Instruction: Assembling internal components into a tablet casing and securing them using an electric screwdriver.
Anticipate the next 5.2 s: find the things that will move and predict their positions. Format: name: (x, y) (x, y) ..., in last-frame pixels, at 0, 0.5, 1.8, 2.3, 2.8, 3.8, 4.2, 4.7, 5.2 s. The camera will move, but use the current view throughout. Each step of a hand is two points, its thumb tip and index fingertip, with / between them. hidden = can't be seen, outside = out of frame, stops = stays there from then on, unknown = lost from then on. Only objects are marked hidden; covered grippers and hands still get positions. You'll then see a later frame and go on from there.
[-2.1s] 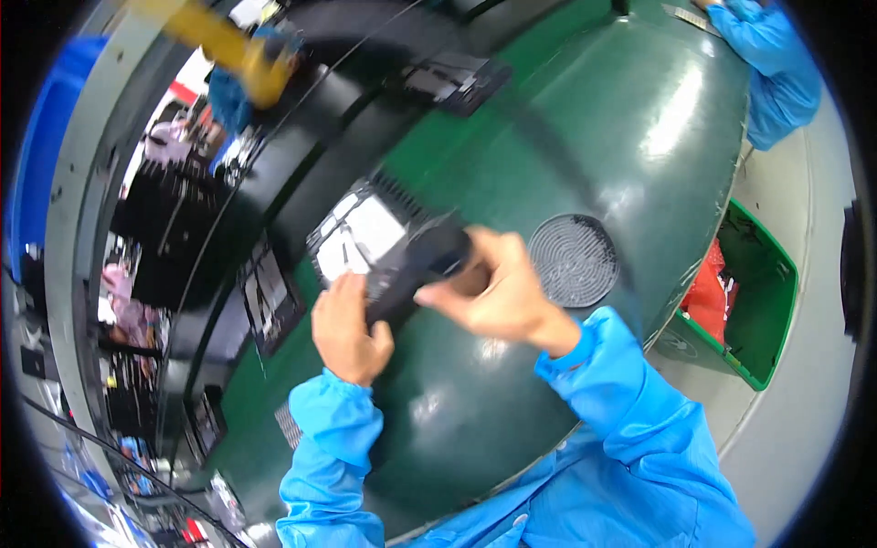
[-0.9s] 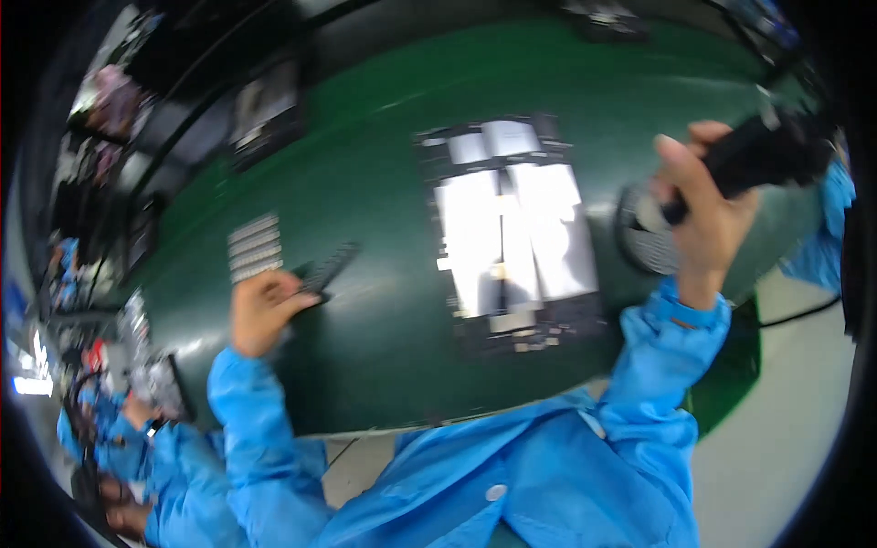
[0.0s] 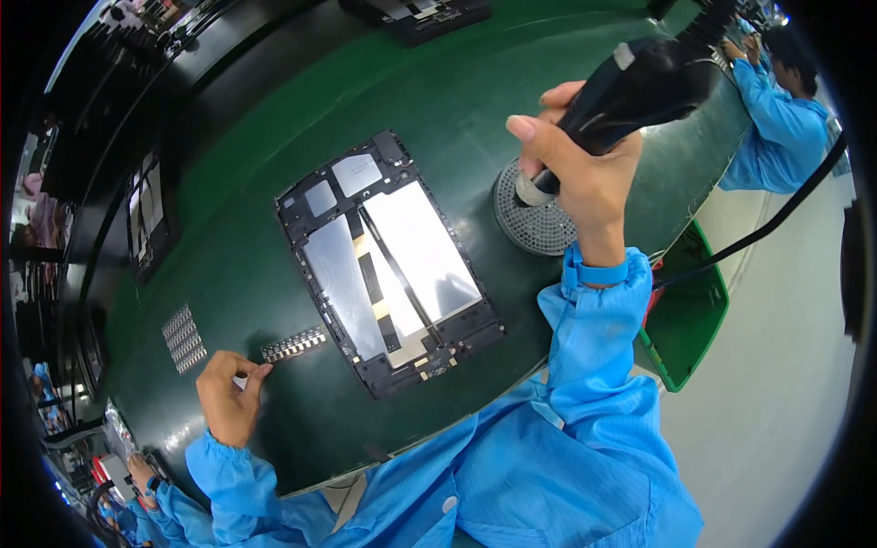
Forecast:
black electric screwdriver: (623, 107) (613, 107) (354, 188) (233, 175) (238, 179) (255, 191) (603, 90) (619, 101) (609, 97)
left hand: (263, 371)/(250, 370) (362, 365)/(353, 368) (327, 259)/(315, 250) (325, 259)/(318, 258) (327, 258)/(320, 260) (330, 258)/(321, 258) (322, 264)/(311, 262) (333, 286)/(317, 287) (329, 289)/(314, 287)
right hand: (515, 122)/(542, 103) (507, 125)/(532, 108) (282, 243)/(298, 154) (214, 257)/(214, 216) (219, 252)/(220, 210) (233, 263)/(219, 220) (492, 128)/(519, 64) (515, 114)/(542, 95) (495, 118)/(520, 99)

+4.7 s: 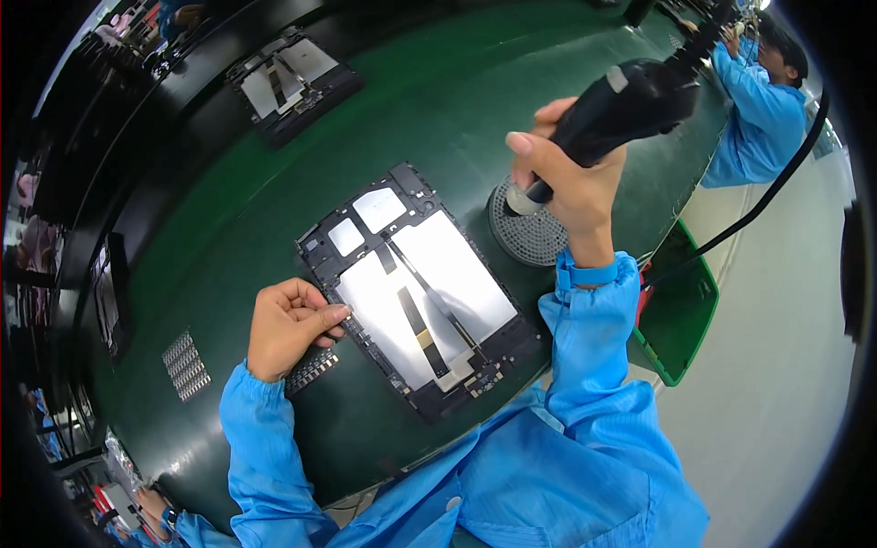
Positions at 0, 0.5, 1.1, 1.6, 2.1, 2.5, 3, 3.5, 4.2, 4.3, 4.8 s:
black electric screwdriver: (610, 121) (600, 118) (351, 221) (293, 193) (300, 207) (288, 238) (296, 196) (519, 117) (486, 153) (464, 162) (412, 174)
open black tablet casing: (418, 290) (418, 290) (418, 290) (418, 290) (418, 290) (418, 290) (418, 290) (418, 290) (320, 88) (310, 72) (233, 149)
open black tablet casing: (292, 85) (292, 85) (292, 85) (292, 85) (292, 85) (292, 85) (292, 85) (292, 85) (292, 85) (292, 85) (196, 158)
left hand: (342, 307)/(325, 309) (338, 309)/(323, 309) (335, 289)/(335, 293) (343, 287)/(340, 294) (344, 287)/(341, 294) (343, 289)/(341, 294) (342, 287)/(340, 292) (445, 454)/(450, 444) (330, 174)/(323, 150) (310, 152)/(304, 126) (191, 231)/(187, 185)
right hand: (517, 137)/(539, 118) (498, 141)/(519, 122) (280, 291)/(274, 216) (256, 279)/(253, 240) (260, 285)/(255, 249) (261, 302)/(241, 265) (252, 277)/(248, 238) (433, 129)/(454, 91) (405, 223)/(425, 177) (401, 225)/(418, 183) (391, 221)/(406, 175)

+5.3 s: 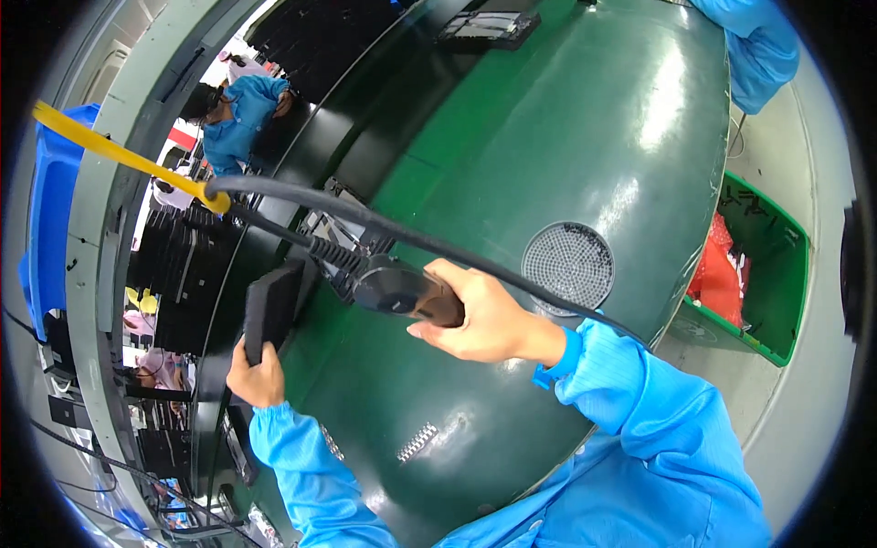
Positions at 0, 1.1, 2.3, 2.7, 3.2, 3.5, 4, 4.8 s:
black electric screwdriver: (404, 290) (492, 226) (552, 169) (542, 155) (538, 159) (537, 171) (528, 248) (356, 339)
open black tablet casing: (274, 308) (491, 361) stops
left hand: (263, 346)/(247, 335) (416, 466)/(399, 456) (501, 440)/(488, 444) (557, 452)/(546, 457) (551, 459)/(547, 456) (459, 421)/(452, 417) (434, 380)/(431, 376) (443, 372)/(401, 326)
right hand: (415, 328)/(420, 292) (461, 273)/(455, 226) (489, 230)/(505, 200) (487, 220)/(496, 196) (485, 223)/(494, 198) (488, 222)/(494, 192) (470, 281)/(477, 231) (357, 387)/(339, 362)

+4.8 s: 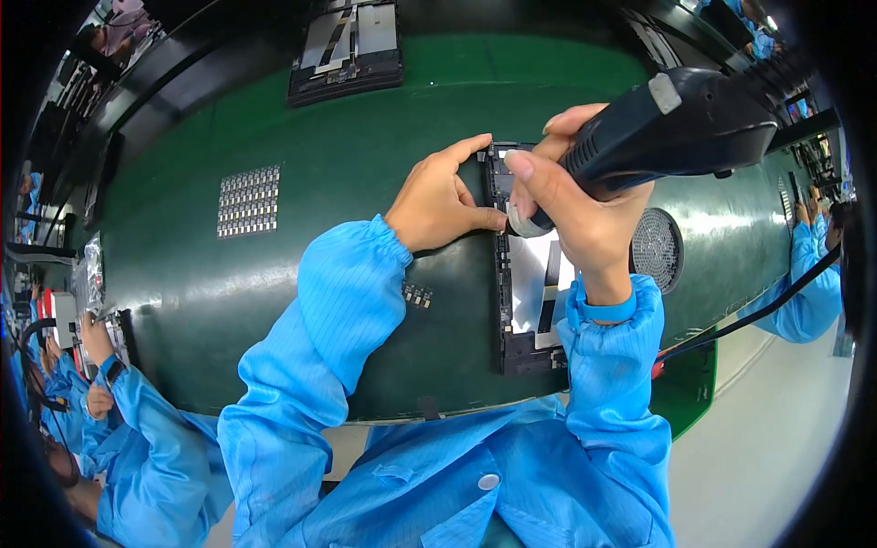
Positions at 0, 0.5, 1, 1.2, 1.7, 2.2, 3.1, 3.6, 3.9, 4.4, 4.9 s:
black electric screwdriver: (651, 140) (640, 141) (645, 176) (703, 189) (753, 209) (741, 193) (647, 116) (620, 114) (625, 125) (727, 181) (738, 205)
open black tablet casing: (537, 263) (537, 263) (537, 263) (537, 263) (537, 263) (537, 263) (537, 263) (537, 263) (537, 263) (537, 263) (543, 212)
left hand: (498, 226)/(486, 147) (501, 222)/(487, 144) (505, 223)/(489, 143) (501, 226)/(486, 145) (487, 229)/(470, 142) (486, 228)/(469, 141) (494, 211)/(483, 148) (496, 209)/(487, 147) (493, 208)/(487, 144) (488, 204)/(483, 151) (521, 325)/(535, 297)
right hand: (515, 161)/(550, 119) (509, 162)/(536, 129) (494, 188)/(527, 151) (573, 174)/(618, 126) (702, 178)/(718, 177) (684, 169)/(698, 167) (514, 139)/(539, 107) (499, 139)/(523, 107) (485, 157)/(518, 118) (642, 138)/(680, 117) (679, 175)/(703, 165)

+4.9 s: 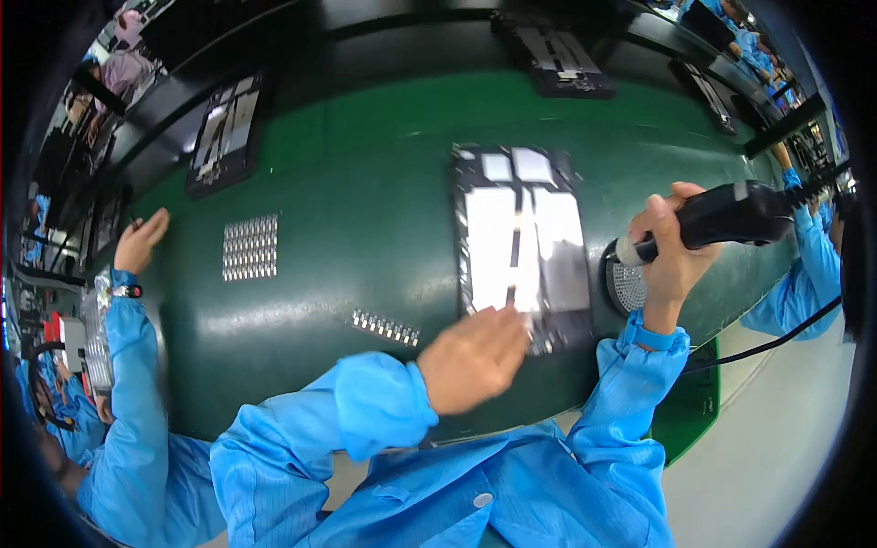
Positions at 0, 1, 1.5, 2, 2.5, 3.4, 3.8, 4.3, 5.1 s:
black electric screwdriver: (713, 222) (604, 201) (591, 203) (654, 179) (683, 211) (729, 221) (719, 213) (704, 208) (704, 241)
open black tablet casing: (523, 249) (362, 107) stops
open black tablet casing: (555, 58) (555, 58) (556, 49) (530, 173) (506, 268) stops
narrow strip of metal brackets: (385, 327) (385, 327) (385, 327) (385, 327) (385, 327) (375, 313) (349, 323) (337, 323) (348, 316)
left hand: (510, 355)/(521, 329) (495, 141)/(490, 109) (491, 78)/(515, 45) (449, 260)/(495, 206) (370, 343)/(370, 316) (345, 326)/(335, 318) (335, 335)/(339, 305) (323, 341)/(312, 306) (338, 325)/(318, 310)
right hand: (651, 200)/(676, 186) (625, 234)/(580, 232) (598, 231)/(593, 219) (663, 214)/(631, 210) (652, 228)/(640, 187) (667, 205)/(682, 200) (658, 200)/(673, 195) (647, 199)/(663, 193) (674, 218)/(689, 201)

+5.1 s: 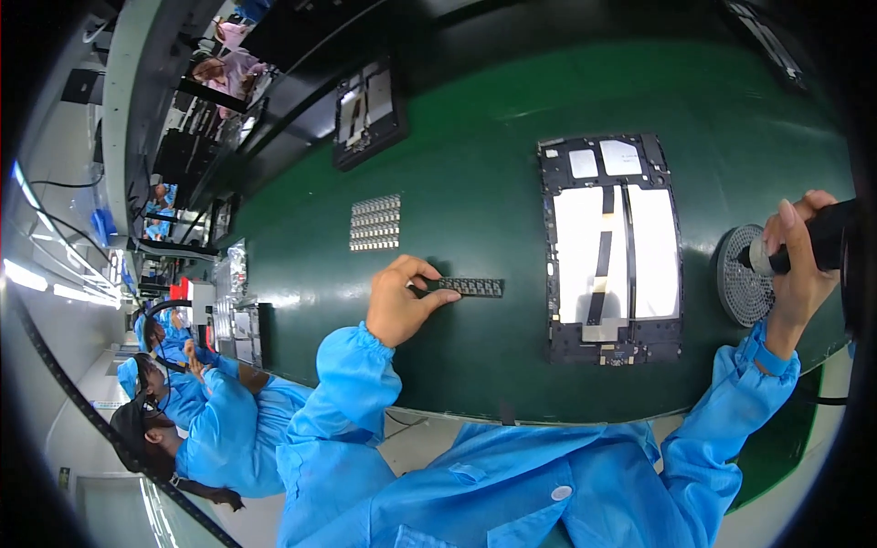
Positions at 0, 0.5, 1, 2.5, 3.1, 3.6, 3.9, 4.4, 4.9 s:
black electric screwdriver: (815, 240) (809, 250) (826, 238) (834, 281) (728, 208) (723, 221) (719, 230) (701, 226) (704, 225)
narrow strip of metal brackets: (463, 288) (481, 283) (461, 281) (493, 283) stops
left hand: (452, 296)/(435, 281) (454, 295)/(444, 288) (448, 289)/(440, 280) (569, 226)/(557, 143) (619, 263)/(601, 181) (621, 259)/(604, 178) unknown
right hand: (786, 207)/(801, 186) (785, 217)/(798, 199) (773, 204)/(797, 187) (778, 245)/(807, 217) (610, 221)/(639, 178) (600, 235)/(626, 200) (601, 238)/(629, 198) (734, 288)/(622, 181) (587, 250)/(624, 193)

